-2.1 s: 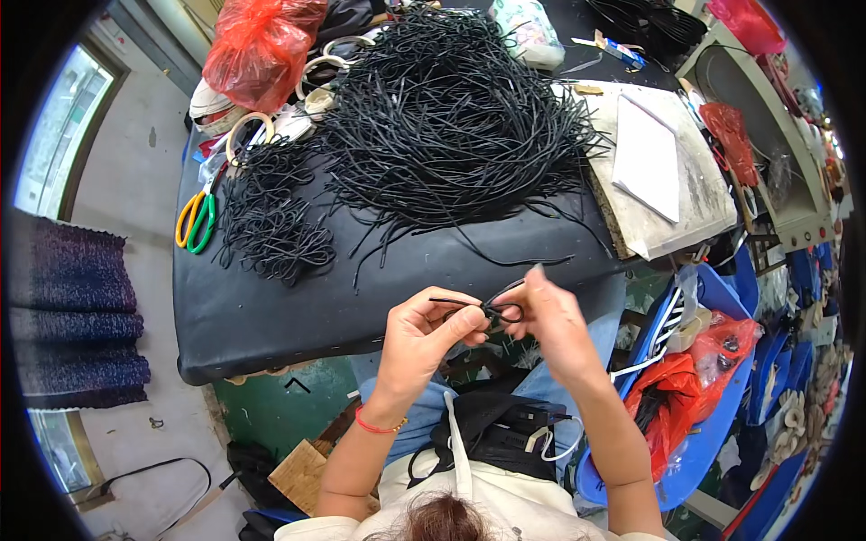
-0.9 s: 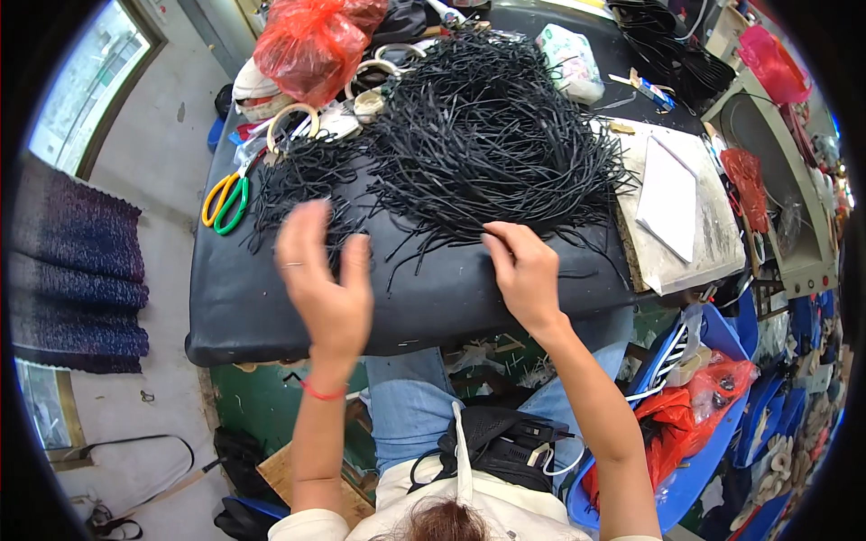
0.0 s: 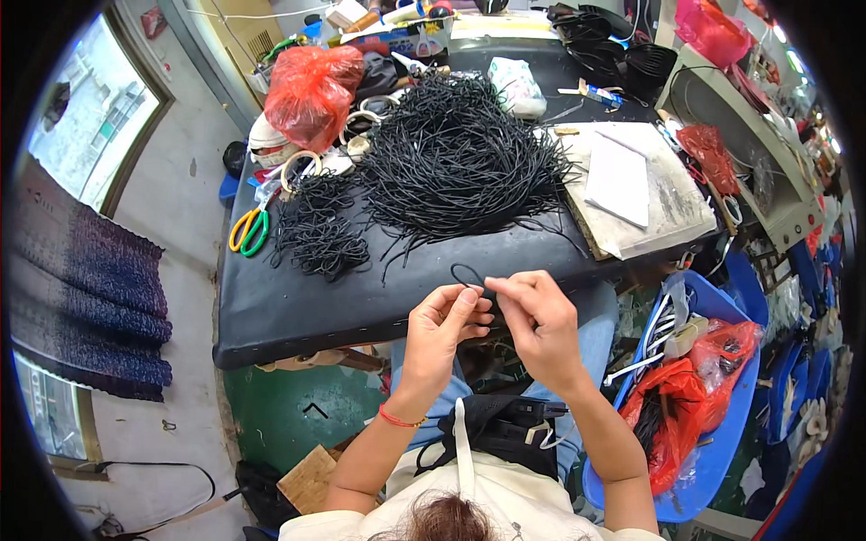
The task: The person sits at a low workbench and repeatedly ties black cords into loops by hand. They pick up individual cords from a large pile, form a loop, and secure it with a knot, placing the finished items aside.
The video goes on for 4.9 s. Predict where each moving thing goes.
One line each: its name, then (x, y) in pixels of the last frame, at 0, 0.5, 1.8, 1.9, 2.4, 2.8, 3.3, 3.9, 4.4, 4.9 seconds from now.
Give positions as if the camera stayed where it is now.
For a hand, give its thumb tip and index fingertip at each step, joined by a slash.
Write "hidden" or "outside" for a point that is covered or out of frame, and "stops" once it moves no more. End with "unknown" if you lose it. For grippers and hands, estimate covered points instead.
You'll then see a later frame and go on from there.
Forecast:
black cord: (476, 280) (492, 288) (501, 297) (497, 298) (481, 287) (481, 289) (478, 300) (485, 306) stops
left hand: (468, 292)/(478, 291) (486, 301)/(494, 296) (486, 318)/(495, 305) (486, 314)/(497, 298) (474, 295)/(481, 285) (475, 297)/(477, 282) (481, 314)/(472, 278) (482, 320)/(480, 298) (486, 325)/(483, 313) (496, 322)/(496, 333)
right hand: (508, 299)/(497, 280) (508, 309)/(507, 299) (512, 293)/(510, 289) (509, 297)/(507, 294) (487, 318)/(477, 306) (490, 301)/(497, 300) (487, 291)/(493, 293) (489, 299)/(489, 305) (507, 285)/(506, 303) (492, 297)/(497, 310)

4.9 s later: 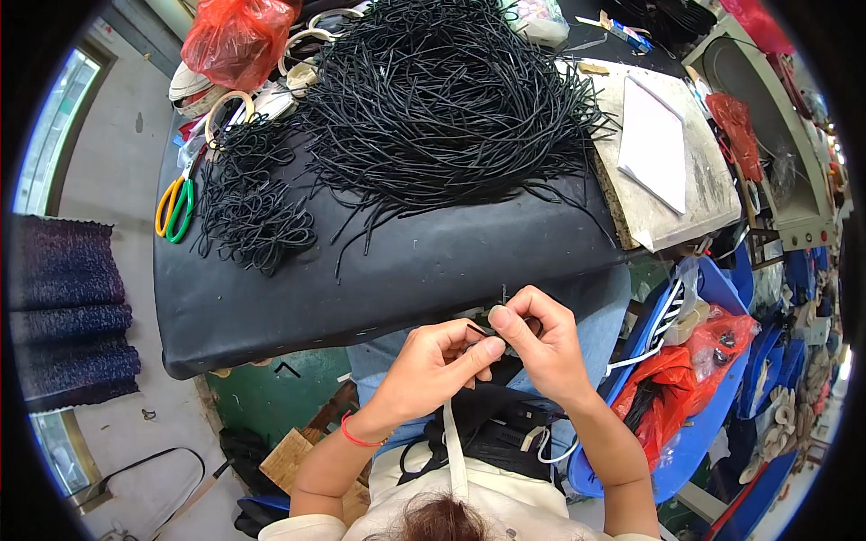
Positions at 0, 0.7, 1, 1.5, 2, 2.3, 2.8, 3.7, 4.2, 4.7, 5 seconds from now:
black cord: (492, 333) (509, 335) (498, 312) (487, 309) (485, 296) (490, 301) (486, 296) (501, 310) (494, 297) (461, 295) hidden
left hand: (500, 343)/(496, 351) (494, 357)/(498, 333) (488, 324)/(492, 319) (479, 315)/(483, 320) (471, 283)/(487, 279) (485, 306)/(498, 308) (480, 306)/(491, 302) (491, 312)/(493, 313) (484, 310)/(483, 302) (429, 292)/(438, 289) (257, 233)/(237, 224)
right hand: (496, 311)/(501, 324) (507, 286)/(517, 315) (513, 285)/(505, 296) (500, 323)/(487, 309) (487, 325)/(481, 309) (510, 296)/(499, 285) (546, 261)/(525, 264) (517, 317)/(505, 310) (496, 278)/(502, 300) (487, 261)/(471, 278) (464, 205)/(460, 199)

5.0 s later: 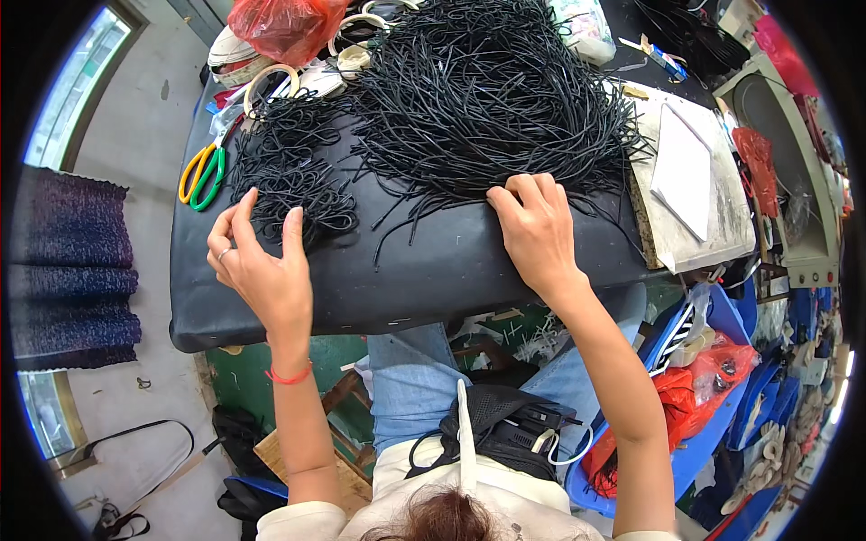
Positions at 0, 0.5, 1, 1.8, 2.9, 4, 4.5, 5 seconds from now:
black cord: (599, 212) (576, 205) (469, 219) (479, 273) (489, 279) (510, 301) stops
left hand: (297, 212)/(277, 200) (456, 241)/(461, 223) (460, 264)/(471, 258) (472, 274)/(484, 275) (478, 285)/(485, 266) (505, 309)/(508, 312) (498, 304)/(501, 295) (497, 306)/(499, 303)
right hand: (504, 209)/(501, 203) (499, 223)/(500, 216) (512, 245)/(514, 231) (498, 279)/(499, 266) (505, 306)/(498, 295) (513, 268)/(509, 276) (524, 258)/(518, 259) (517, 310)/(509, 297)

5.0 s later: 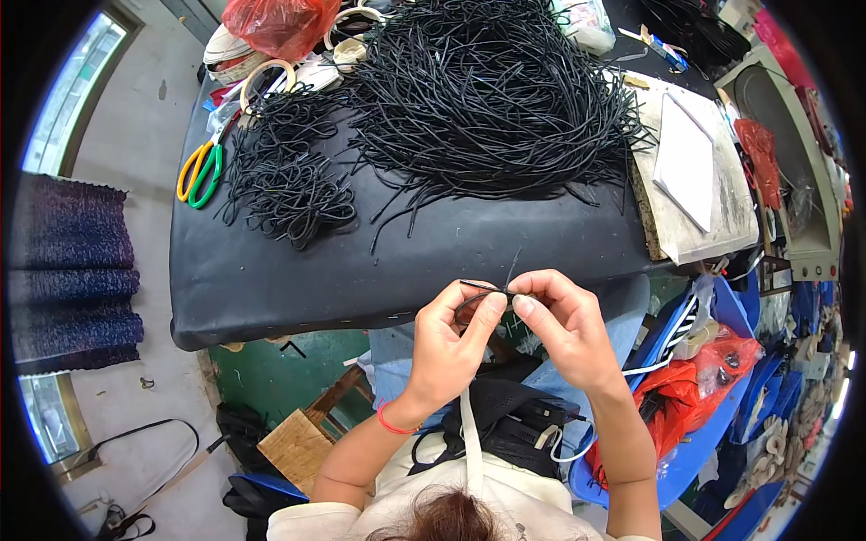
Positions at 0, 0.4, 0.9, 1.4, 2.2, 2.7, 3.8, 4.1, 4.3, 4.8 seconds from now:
black cord: (507, 293) (506, 304) (506, 275) (514, 292) (519, 287) (522, 289) (527, 283) (512, 286) hidden hidden
left hand: (499, 299)/(500, 296) (503, 310)/(506, 311) (501, 278)/(506, 260) (514, 302)/(530, 308) (511, 298)/(511, 288) (513, 297)/(517, 289) (495, 277)/(512, 271) (494, 286)/(503, 277) (376, 251)/(372, 242) (405, 231)/(402, 205)
right hand: (518, 303)/(510, 290) (525, 313)/(511, 301) (520, 300)/(516, 290) (528, 269)/(511, 280) (532, 302)/(524, 291) (537, 279)/(523, 280) (583, 256)/(535, 275) (540, 272)/(521, 276) (534, 246)/(534, 237) (519, 198)/(514, 187)

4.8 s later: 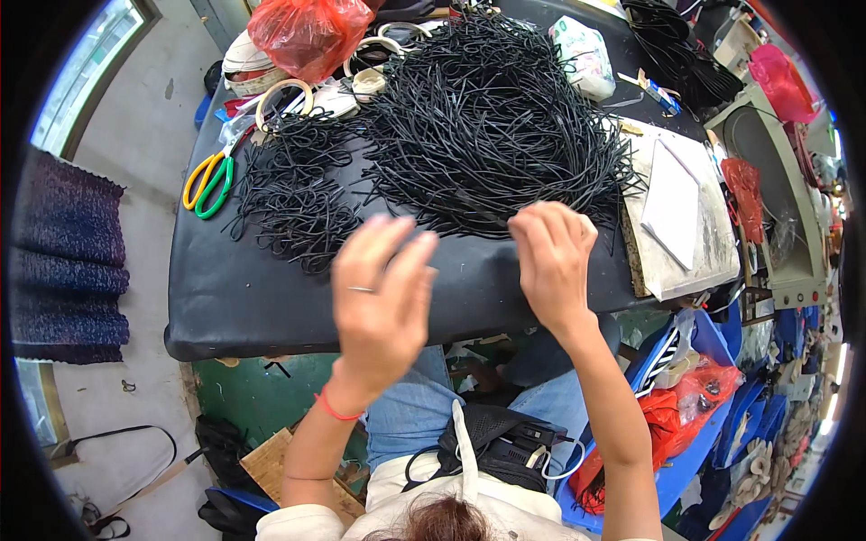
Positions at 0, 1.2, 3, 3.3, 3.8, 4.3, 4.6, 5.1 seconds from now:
black cord: hidden (500, 305) (521, 326) (517, 324) (523, 341) (521, 342) (528, 341) (538, 323)
left hand: (423, 262)/(423, 238) (486, 295)/(498, 296) (507, 328)/(509, 316) (510, 331)/(508, 316) (519, 355)/(510, 312) (518, 354)/(516, 338) (520, 355)/(523, 348) (536, 329)/(536, 299)
right hand: (524, 238)/(521, 228) (541, 330)/(543, 316) (528, 350)/(520, 339) (522, 334)/(530, 341) (533, 327)/(528, 327) (540, 324)/(534, 324) (548, 317)/(538, 321) (566, 298)/(554, 309)

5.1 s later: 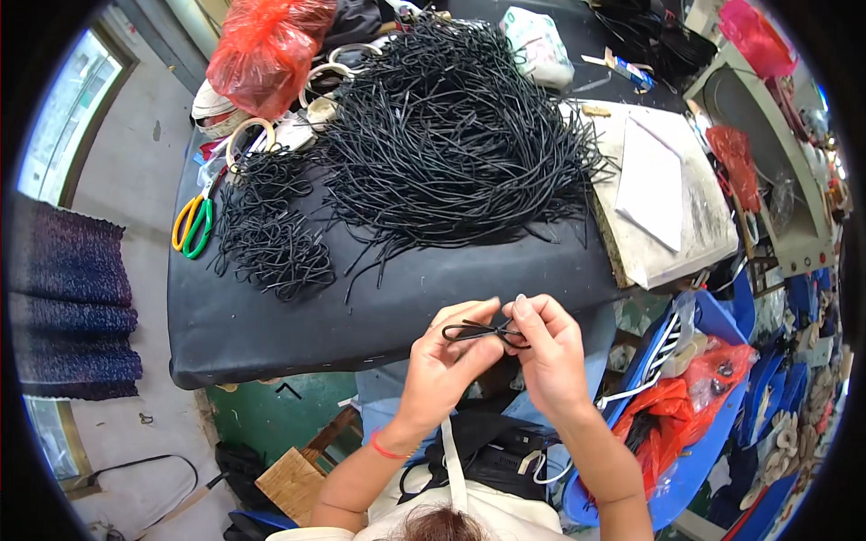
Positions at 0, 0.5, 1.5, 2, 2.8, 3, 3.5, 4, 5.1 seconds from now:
black cord: (497, 330) (493, 324) (521, 345) (523, 349) (502, 315) (490, 317) (489, 322) hidden hidden
left hand: (493, 337)/(492, 306) (501, 337)/(509, 339) (518, 353)/(522, 344) (515, 362)/(517, 347) (501, 319)/(499, 325) (483, 320)/(484, 325) (449, 306)/(480, 328) (268, 250)/(245, 238) (431, 282)/(439, 273)
right hand: (525, 301)/(514, 314) (510, 316)/(493, 309) (532, 331)/(527, 334) (526, 327)/(529, 332) (507, 334)/(504, 320) (497, 335)/(491, 320) (515, 312)/(493, 322) (472, 243)/(471, 240) (454, 288)/(448, 270)

